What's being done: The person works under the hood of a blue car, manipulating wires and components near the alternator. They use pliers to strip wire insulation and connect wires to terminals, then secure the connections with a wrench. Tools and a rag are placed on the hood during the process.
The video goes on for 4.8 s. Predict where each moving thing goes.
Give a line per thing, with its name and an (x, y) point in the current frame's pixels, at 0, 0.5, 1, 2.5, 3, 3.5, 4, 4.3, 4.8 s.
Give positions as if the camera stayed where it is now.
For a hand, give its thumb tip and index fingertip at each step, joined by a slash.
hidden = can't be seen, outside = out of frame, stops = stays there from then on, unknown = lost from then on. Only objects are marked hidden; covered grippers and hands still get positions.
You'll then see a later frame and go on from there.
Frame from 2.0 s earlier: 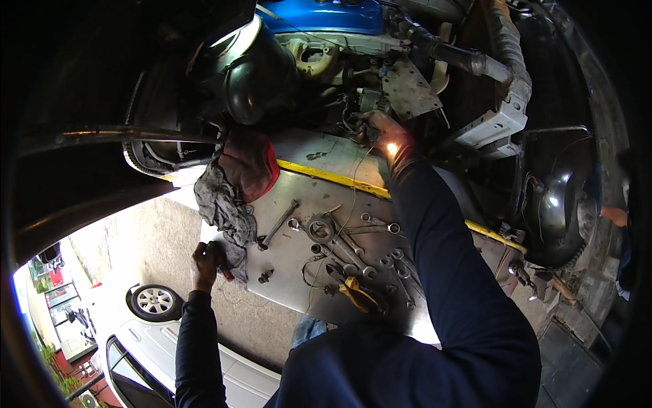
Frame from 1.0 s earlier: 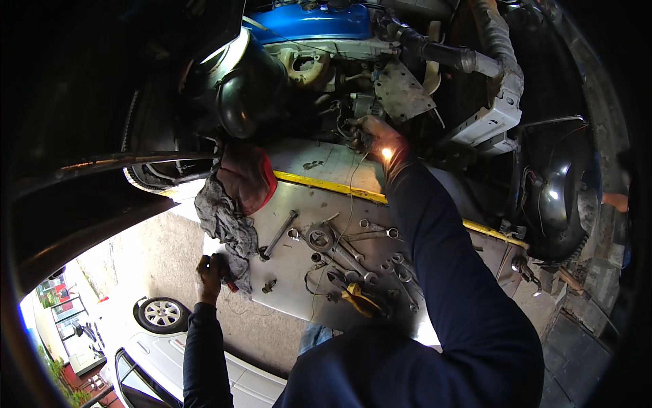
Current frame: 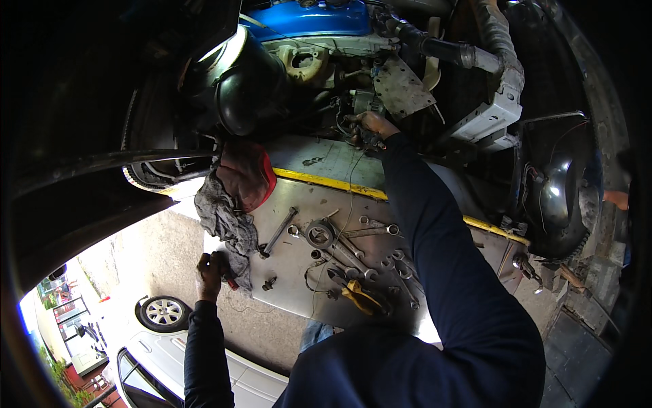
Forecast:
yellow-handled pliers: (354, 291) (354, 291) (354, 291) (354, 291) (354, 286) (360, 282) (367, 287) (349, 276) (345, 275)
test bulb with wire leads: (377, 145) (378, 134) (246, 207) (338, 281) (303, 250) (266, 296) (264, 302) (265, 312) (263, 312)
red and black clamp tool: (229, 278) (218, 276) (204, 226) (230, 224) stops
left hand: (213, 252)/(216, 263) (201, 252)/(211, 264) (192, 229)/(196, 224) (343, 294)/(353, 288) (306, 244)/(325, 237) (282, 258)/(289, 255) (282, 256)/(289, 258) (287, 265)/(292, 267) (287, 268)/(295, 264)
right hand: (357, 115)/(348, 116) (360, 101)/(356, 105) (243, 173)/(238, 166) (500, 325)/(507, 326) (349, 311)/(363, 292) (355, 308)/(374, 287) (358, 308)/(370, 295) (332, 303)/(347, 286) (332, 300)/(346, 284)

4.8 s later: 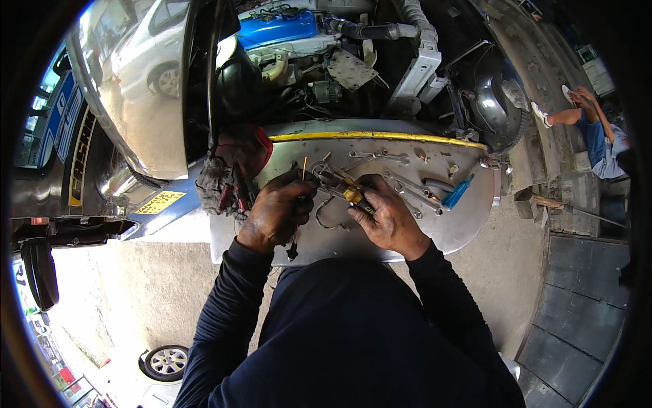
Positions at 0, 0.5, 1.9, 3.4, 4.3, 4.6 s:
test bulb with wire leads: (293, 243) (301, 175) (318, 175) (320, 180) (318, 173) (316, 222)
left hand: (309, 185)/(313, 182) (316, 181)/(313, 182) (341, 184)/(319, 184) (345, 184)/(326, 179) (322, 186)/(319, 175) (317, 170)/(317, 172)
right hand: (352, 210)/(358, 194) (345, 218)/(353, 207) (344, 213)/(351, 198) (348, 213)/(355, 200) (348, 211)/(355, 188) (345, 210)/(354, 191)

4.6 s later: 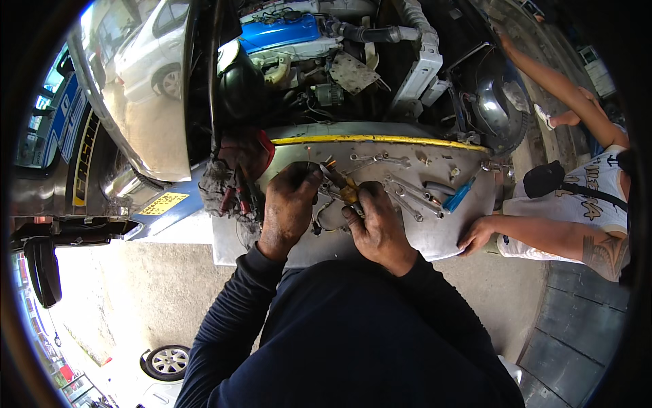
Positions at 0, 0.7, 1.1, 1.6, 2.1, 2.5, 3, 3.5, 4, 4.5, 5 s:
yellow-handled pliers: (348, 192) (350, 191) (346, 198) (363, 184) (359, 202) (362, 211) stops
test bulb with wire leads: (316, 224) (318, 172) (315, 168) (311, 167) (302, 120) (300, 132) (298, 130) (306, 139) (303, 135) (302, 135) (298, 140)
blue wire: hidden hidden hidden hidden hidden hidden hidden (350, 96) (356, 87) (376, 91) (363, 78)
white wire piece: hidden hidden hidden hidden hidden hidden hidden (334, 107) (330, 88) (329, 93) (316, 82)
left hand: (317, 173)/(318, 175) (333, 187)/(330, 179) (334, 183)/(321, 178) (333, 171)/(320, 168) (299, 142)/(306, 134) (308, 101)/(312, 104) (293, 91)/(301, 89) (304, 103)/(309, 102) (307, 106)/(308, 105) (303, 103)/(305, 101) (298, 101)/(302, 105)
right hand: (345, 213)/(355, 194) (350, 208)/(359, 191) (342, 213)/(348, 199) (354, 203)/(363, 191) (360, 224)/(368, 207) (366, 119)/(365, 115) (342, 123)/(345, 121) (334, 95)/(325, 104) (338, 80)/(323, 87) (344, 78)/(347, 86) (327, 76)/(326, 82)

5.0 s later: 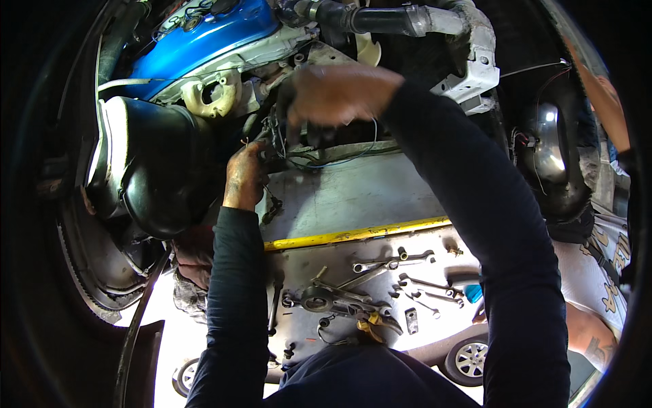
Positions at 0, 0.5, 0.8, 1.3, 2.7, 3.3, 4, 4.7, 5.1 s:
yellow-handled pliers: (371, 322) (371, 322) (371, 322) (371, 322) (389, 256) (321, 145) (314, 152) (319, 92) (373, 329)
test bulb with wire leads: (274, 204) (269, 209) (271, 208) (274, 206) (275, 185) (275, 184) (284, 184) stops
white wire piece: (280, 133) (295, 157) (291, 162) (296, 139) (297, 117) (297, 110) (296, 102) (292, 75) (345, 288)
left hand: (263, 143)/(270, 144) (270, 153)/(273, 161) (274, 152)/(276, 154) (284, 144)/(277, 135) (292, 139)/(288, 132) (292, 140)/(291, 133) (290, 130)/(295, 133) (278, 139)/(286, 133) (284, 145)/(290, 133)
right hand: (298, 119)/(298, 125) (316, 162)/(319, 165) (311, 170)/(315, 163) (316, 127)/(314, 123) (397, 295)/(386, 277) (330, 161)/(337, 148) (324, 168)/(331, 156) (327, 135)/(327, 126) (384, 341)/(384, 328)

